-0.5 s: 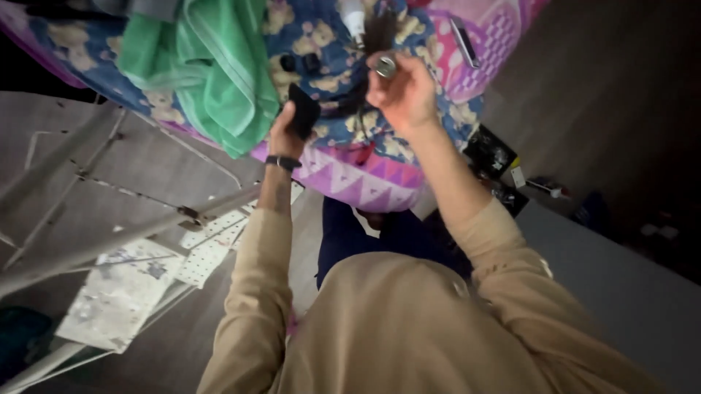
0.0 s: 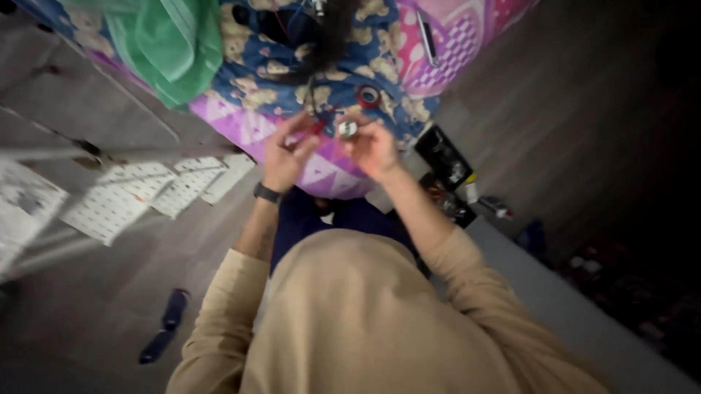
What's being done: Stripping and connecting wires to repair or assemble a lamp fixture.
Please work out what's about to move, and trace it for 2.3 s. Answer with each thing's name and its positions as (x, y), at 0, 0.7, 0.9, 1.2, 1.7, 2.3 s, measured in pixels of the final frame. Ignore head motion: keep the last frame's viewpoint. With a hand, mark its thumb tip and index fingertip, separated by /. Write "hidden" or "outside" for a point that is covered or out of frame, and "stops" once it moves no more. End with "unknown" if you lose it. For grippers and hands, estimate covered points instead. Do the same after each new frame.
small metal lamp socket: (348, 129) (247, 159) (220, 155) (183, 145) (202, 171) (191, 305)
red screwdriver: (315, 128) (315, 128) (315, 128) (317, 170) outside hidden
left hand: (325, 147)/(311, 116) (274, 159)/(251, 140) (248, 165)/(218, 138) (198, 146)/(162, 112) (225, 185)/(198, 164) (191, 319)/(219, 303)
right hand: (357, 130)/(339, 121) (294, 126)/(300, 130) (299, 122)/(305, 128) (333, 132)/(329, 132) (328, 211)/(318, 179) (323, 329)/(323, 307)

